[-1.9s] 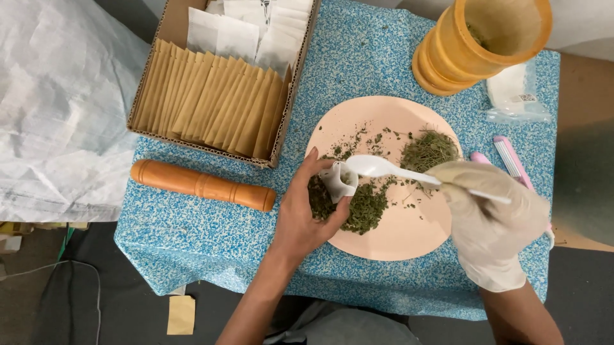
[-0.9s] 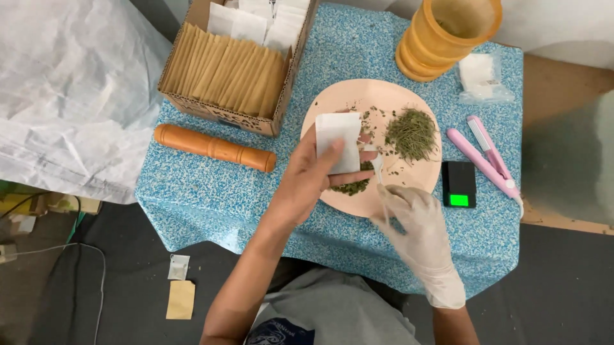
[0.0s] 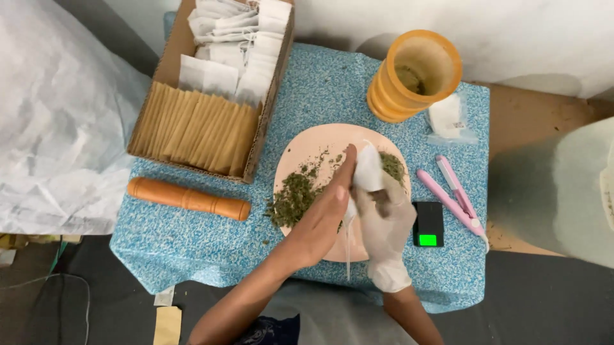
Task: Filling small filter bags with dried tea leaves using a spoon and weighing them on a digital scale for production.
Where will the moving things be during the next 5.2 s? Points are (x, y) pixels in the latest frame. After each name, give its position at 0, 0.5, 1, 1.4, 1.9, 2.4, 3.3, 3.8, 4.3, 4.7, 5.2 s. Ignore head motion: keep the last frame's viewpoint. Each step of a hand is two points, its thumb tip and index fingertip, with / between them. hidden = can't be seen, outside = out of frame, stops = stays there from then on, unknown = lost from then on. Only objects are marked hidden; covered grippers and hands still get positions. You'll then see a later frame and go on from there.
white filter bag with tea leaves: (368, 168) (371, 181) (367, 196) (355, 205) (349, 210) (342, 219) (405, 216) (444, 216) (435, 212) stops
left hand: (348, 181)/(352, 146) (359, 190)/(364, 186) (354, 213)/(353, 194) (342, 217)/(344, 199) (333, 211)/(338, 222) (336, 215)/(328, 226) (409, 200)/(399, 210) (444, 201)/(445, 202) (428, 191)/(427, 193) (432, 189)/(430, 183) (415, 193)/(403, 203)
right hand: (358, 189)/(376, 172) (362, 199)/(377, 184) (355, 213)/(363, 201) (347, 216)/(351, 208) (344, 215)/(350, 206) (343, 210)/(349, 203) (410, 222)/(423, 205) (452, 220)/(465, 214) (450, 216)/(461, 211) (471, 228)/(475, 223) (482, 237)/(488, 230)

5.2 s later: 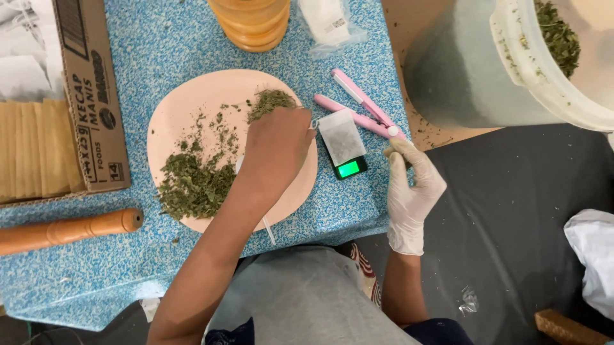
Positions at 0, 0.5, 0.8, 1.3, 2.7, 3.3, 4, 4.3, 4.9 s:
white filter bag with tea leaves: (342, 136) (342, 136) (342, 136) (342, 136) outside (16, 56) (40, 70) (32, 71) outside
left hand: (309, 127)/(299, 144) (314, 124)/(311, 118) (319, 118)/(319, 108) (327, 117)/(320, 108) outside (9, 87)/outside (10, 94)/outside (6, 99)/outside (8, 104)/outside
right hand: (390, 149)/(390, 139) (384, 150)/(387, 140) (386, 149)/(388, 139) (391, 150)/(390, 139) outside (10, 58)/(10, 52) (64, 77)/(58, 61) (67, 83)/(57, 58) (52, 78)/(42, 51)

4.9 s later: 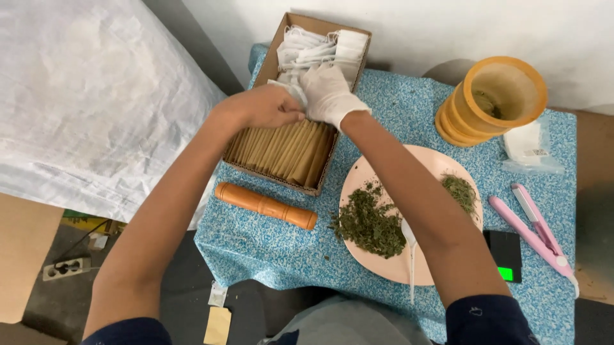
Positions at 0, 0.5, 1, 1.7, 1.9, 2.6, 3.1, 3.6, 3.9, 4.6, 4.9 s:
empty white filter bag: hidden hidden hidden hidden hidden hidden (546, 170) (514, 195) (424, 224) (406, 225) (407, 228)
left hand: (304, 118)/(279, 122) (312, 108)/(295, 119) (535, 186)/(530, 182) (532, 159)/(535, 161) (533, 161)/(539, 160) (513, 174)/(537, 158) (514, 173)/(556, 150) (523, 197)/(527, 190) (418, 221)/(419, 213) (398, 251)/(401, 246) (400, 251)/(402, 248)
right hand: (306, 105)/(311, 89) (335, 82)/(327, 60) (560, 180)/(572, 168) (549, 173)/(551, 172) (523, 177)/(534, 169) (528, 176)/(530, 173) (579, 181)/(583, 180) (520, 202)/(535, 200) (445, 230)/(450, 225) (398, 247)/(402, 250) (399, 253)/(408, 248)

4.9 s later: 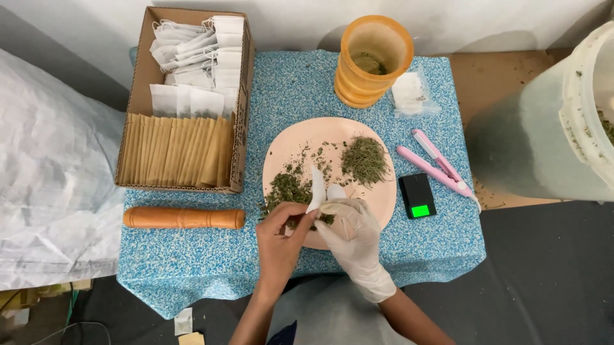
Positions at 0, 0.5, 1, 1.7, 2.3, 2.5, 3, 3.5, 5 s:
empty white filter bag: (317, 191) (315, 197) (324, 189) (321, 189) (315, 184) (320, 188) (328, 192) (323, 189) (321, 213)
left hand: (315, 214)/(317, 211) (322, 214)/(323, 212) (305, 205)/(306, 187) (306, 199)/(305, 169) (312, 196)/(304, 178) (311, 191)/(289, 153) (326, 193)/(324, 168) (327, 179)/(324, 177) (332, 212)/(330, 203)
right hand: (317, 216)/(322, 209) (324, 217)/(329, 200) (323, 213)/(327, 212) (328, 206)/(352, 175) (324, 205)/(327, 206) (316, 209)/(318, 209) (321, 208)/(322, 210) (315, 207)/(316, 208) (332, 190)/(330, 186)

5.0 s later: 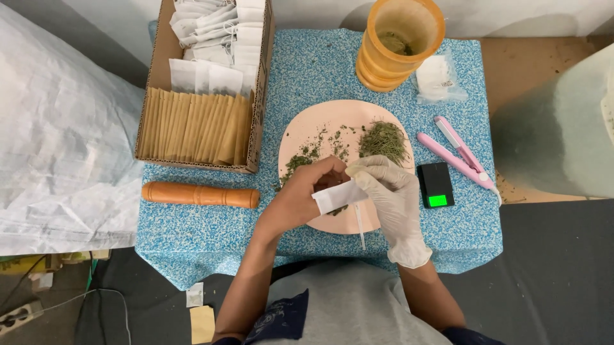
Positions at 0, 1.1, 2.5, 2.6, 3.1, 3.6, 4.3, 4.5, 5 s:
empty white filter bag: (340, 196) (328, 181) (341, 267) (341, 268) (350, 284) (317, 259) (319, 154) (319, 153) (325, 143)
left hand: (351, 195)/(349, 186) (332, 168)/(316, 189) (353, 295)/(330, 266) (351, 295)/(332, 269) (361, 298)/(345, 272) (322, 273)/(315, 239) (307, 197)/(311, 179) (285, 193)/(289, 182) (286, 194)/(299, 186)
right hand: (351, 173)/(349, 169) (351, 168)/(345, 157) (339, 252)/(326, 241) (334, 256)/(322, 244) (324, 280)/(312, 256) (368, 279)/(358, 244) (335, 185)/(326, 174) (322, 169)/(325, 152) (323, 167)/(322, 152)

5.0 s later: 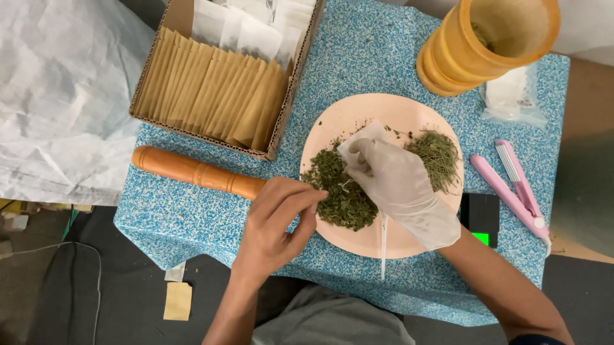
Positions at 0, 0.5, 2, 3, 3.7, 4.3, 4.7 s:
empty white filter bag: (361, 143) (351, 173) (372, 156) (368, 158) (371, 181) (386, 191) (383, 191)
left hand: (309, 202)/(331, 197) (360, 201)/(352, 146) (370, 174)/(362, 147) (351, 157)/(338, 136) (383, 178)/(364, 179) (389, 188)/(378, 186) (406, 192)/(404, 169)
right hand: (351, 171)/(354, 153) (374, 183)/(364, 162) (375, 177)/(372, 168) (400, 169)/(413, 154) (400, 166)/(401, 148) (402, 172)/(409, 164) (401, 168)/(405, 158)

